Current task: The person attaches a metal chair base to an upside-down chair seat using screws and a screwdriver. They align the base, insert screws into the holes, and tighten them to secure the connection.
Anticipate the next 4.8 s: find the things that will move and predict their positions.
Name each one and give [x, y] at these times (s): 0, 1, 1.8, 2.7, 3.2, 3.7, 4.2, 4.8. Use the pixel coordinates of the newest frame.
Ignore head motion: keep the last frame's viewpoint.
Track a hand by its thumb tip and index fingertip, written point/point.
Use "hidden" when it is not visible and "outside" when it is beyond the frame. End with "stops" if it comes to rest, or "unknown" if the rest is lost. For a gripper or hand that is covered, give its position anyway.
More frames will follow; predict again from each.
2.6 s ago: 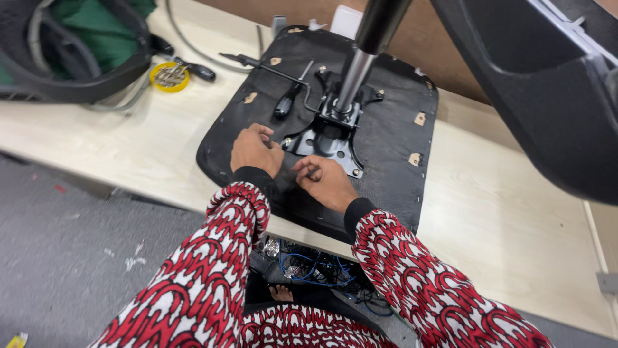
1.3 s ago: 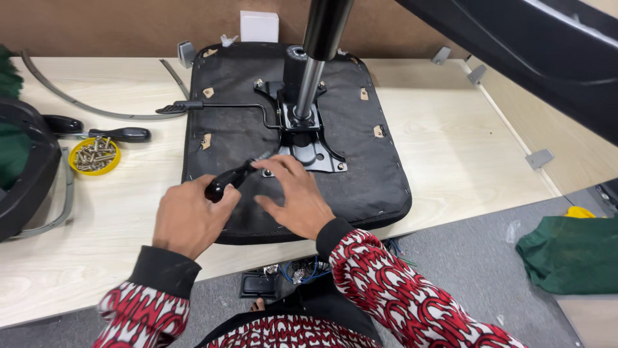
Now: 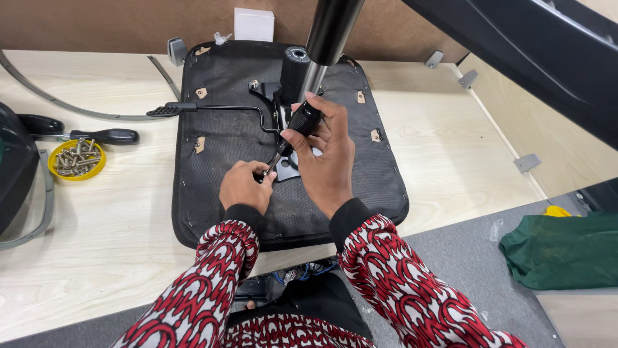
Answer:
black-handled screwdriver: [295, 133] [280, 126] [277, 124] [267, 124] [281, 126] [274, 122] [263, 122] [263, 121]
right hand: [284, 132]/[309, 97] [273, 122]/[283, 90] [262, 118]/[274, 90] [254, 123]/[262, 93] [272, 131]/[282, 95] [269, 130]/[271, 95] [257, 132]/[260, 91] [251, 127]/[256, 83]

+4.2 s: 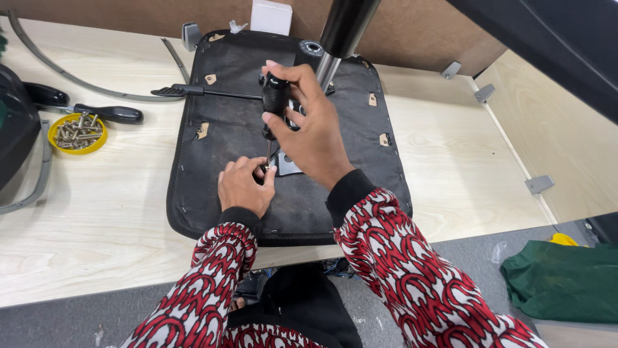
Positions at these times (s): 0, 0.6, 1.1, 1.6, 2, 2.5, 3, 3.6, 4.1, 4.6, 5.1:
black-handled screwdriver: [272, 111] [272, 111] [272, 109] [280, 111] [286, 110] [284, 112] [283, 111] [290, 114] [287, 115] stops
right hand: [265, 122]/[273, 78] [259, 116]/[269, 70] [255, 112]/[264, 70] [267, 112]/[277, 70] [276, 113]/[287, 70] [271, 116]/[281, 71] [276, 119]/[281, 71] [273, 106]/[295, 75] [269, 111]/[286, 73] [267, 111]/[284, 71] [267, 118]/[282, 75]

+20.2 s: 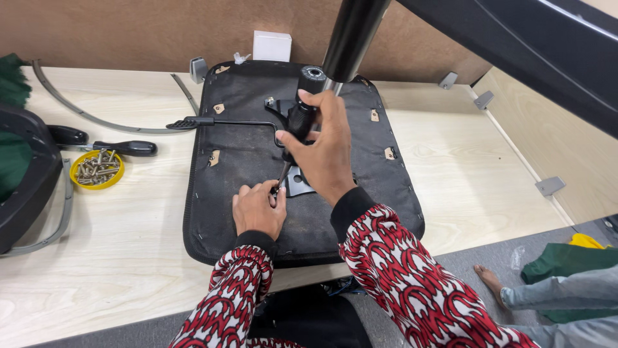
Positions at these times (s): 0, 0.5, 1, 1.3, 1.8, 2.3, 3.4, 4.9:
black-handled screwdriver: [297, 132] [296, 131] [289, 134] [290, 136] [283, 140] [291, 136] [282, 140] [292, 135]
right hand: [280, 136]/[302, 100] [279, 134]/[297, 100] [274, 137]/[289, 103] [272, 138]/[291, 108] [269, 140]/[281, 106] [278, 144]/[292, 98] [267, 142]/[270, 103] [281, 140]/[292, 99]

